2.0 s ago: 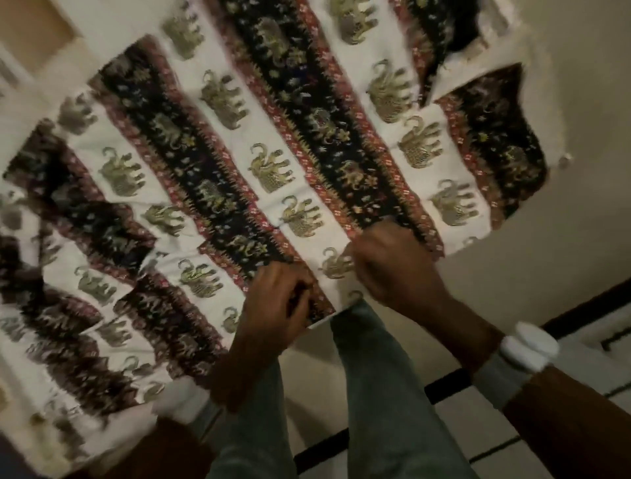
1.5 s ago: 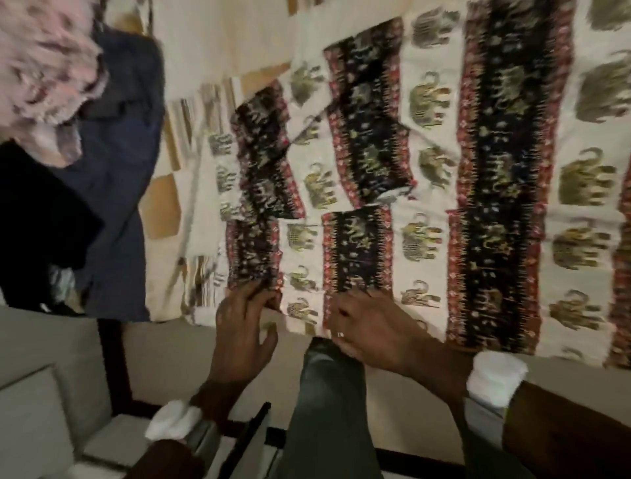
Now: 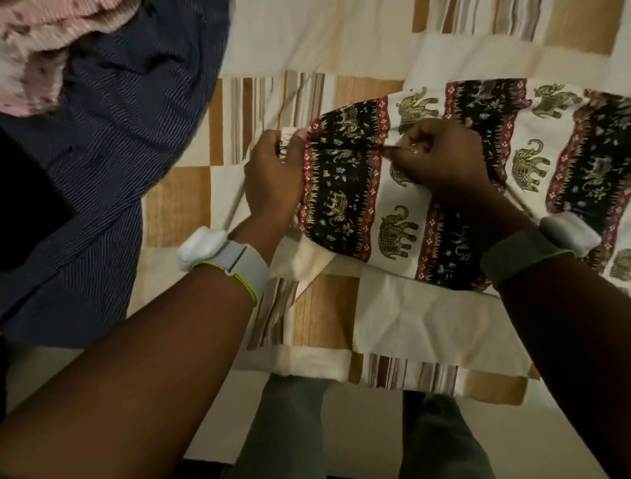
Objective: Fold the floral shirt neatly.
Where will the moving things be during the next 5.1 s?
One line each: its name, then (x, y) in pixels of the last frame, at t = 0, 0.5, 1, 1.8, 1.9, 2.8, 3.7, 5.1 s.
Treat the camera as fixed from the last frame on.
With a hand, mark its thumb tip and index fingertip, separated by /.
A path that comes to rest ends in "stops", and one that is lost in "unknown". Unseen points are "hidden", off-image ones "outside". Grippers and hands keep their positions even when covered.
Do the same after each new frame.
elephant-print pants: (562, 183) (583, 209) (610, 225) outside outside (612, 210) (613, 204) (574, 203)
left hand: (300, 124)/(296, 141) (307, 125)/(280, 132) outside outside outside outside/(607, 108) (397, 177)/(386, 149) (245, 178)/(214, 160)
right hand: (386, 146)/(400, 147) (582, 287)/(613, 271) (628, 289)/(628, 272) outside outside outside (487, 180)/(502, 154) (341, 208)/(355, 171)

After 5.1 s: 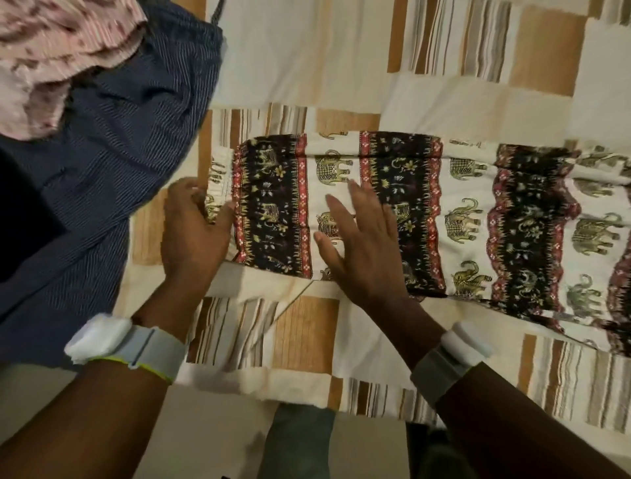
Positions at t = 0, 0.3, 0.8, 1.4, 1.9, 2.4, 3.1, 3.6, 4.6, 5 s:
elephant-print pants: (537, 232) (543, 239) (466, 220) (577, 228) (605, 234) (621, 236) (460, 214) (417, 220) (429, 223) (337, 217)
left hand: (229, 201)/(201, 184) (385, 240)/(378, 200) (487, 236)/(476, 192) outside outside outside (533, 177)/(527, 190) (432, 217)/(420, 185) (525, 215)/(491, 184) (296, 174)/(317, 192)
right hand: (320, 231)/(335, 197) (369, 243)/(386, 202) (605, 281)/(626, 255) outside outside outside (488, 277)/(501, 241) (458, 328)/(453, 278) (593, 232)/(593, 216) (288, 241)/(279, 215)

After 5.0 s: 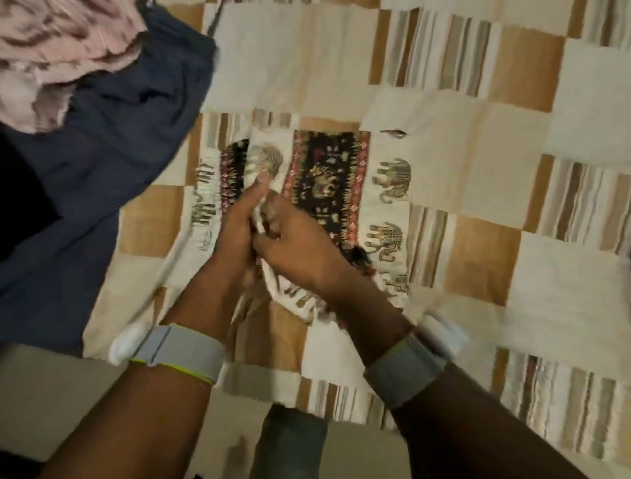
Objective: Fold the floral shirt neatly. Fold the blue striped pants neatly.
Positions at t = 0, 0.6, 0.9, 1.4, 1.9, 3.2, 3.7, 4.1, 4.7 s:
elephant-print pants: (311, 217) (288, 225) (295, 225) (325, 228) outside outside hidden hidden hidden
blue striped pants: (94, 168) (94, 168) (94, 168) (94, 168) (94, 168) (94, 168) (94, 168) (94, 168) (50, 256)
left hand: (269, 173)/(291, 192) (197, 182)/(190, 171) (229, 188)/(211, 195) (281, 200)/(282, 198) outside (523, 264)/(532, 229) (205, 280)/(190, 246) (167, 267)/(102, 234) (157, 296)/(123, 282)
right hand: (256, 236)/(252, 211) (345, 200)/(388, 195) (336, 242)/(342, 242) (389, 233)/(376, 233) outside outside (303, 287)/(299, 256) (143, 195)/(121, 148) (166, 216)/(175, 232)

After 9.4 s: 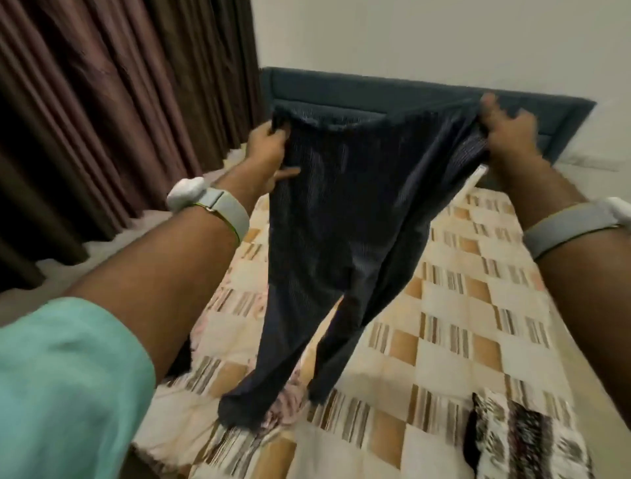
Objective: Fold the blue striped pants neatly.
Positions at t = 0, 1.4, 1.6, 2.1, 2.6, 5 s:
blue striped pants: (350, 227) (312, 390) (311, 382) (298, 397) (298, 397) (351, 433)
pink striped floral garment: (286, 400) (286, 400) (286, 400) (253, 335) (217, 326) (294, 333)
left hand: (286, 129)/(293, 129) (230, 401)/(214, 400) (226, 387)/(213, 381) (264, 359)/(258, 365) (216, 336)/(196, 320) (294, 369)/(297, 368)
right hand: (483, 84)/(489, 104) (312, 398)/(313, 397) (315, 373)/(319, 368) (256, 342)/(270, 337) (250, 340)/(261, 342) unknown

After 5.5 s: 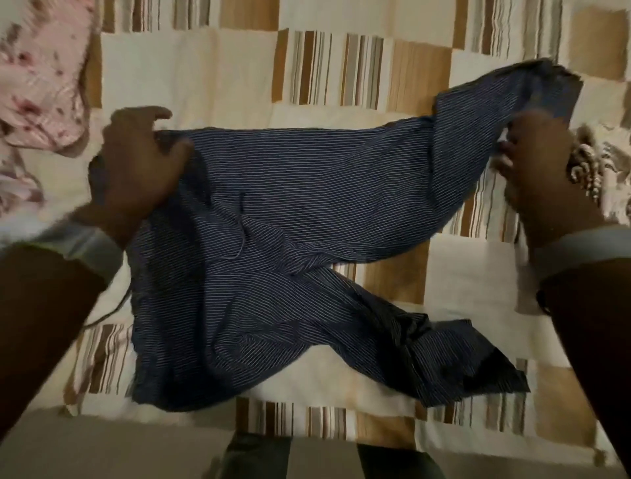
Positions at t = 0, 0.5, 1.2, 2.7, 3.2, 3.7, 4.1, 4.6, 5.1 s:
blue striped pants: (315, 237) (303, 241) (291, 238) (288, 245) (332, 241) (288, 252) (291, 254) (287, 264) (273, 260)
left hand: (186, 142)/(167, 120) (156, 315)/(154, 335) (107, 333)/(89, 331) (442, 352)/(436, 313) (454, 308)/(441, 283) (321, 378)/(311, 384) (254, 347)/(266, 338) (209, 379)/(203, 371) (430, 365)/(432, 328)
right hand: (503, 113)/(505, 117) (328, 301)/(341, 269) (280, 296)/(298, 274) unknown

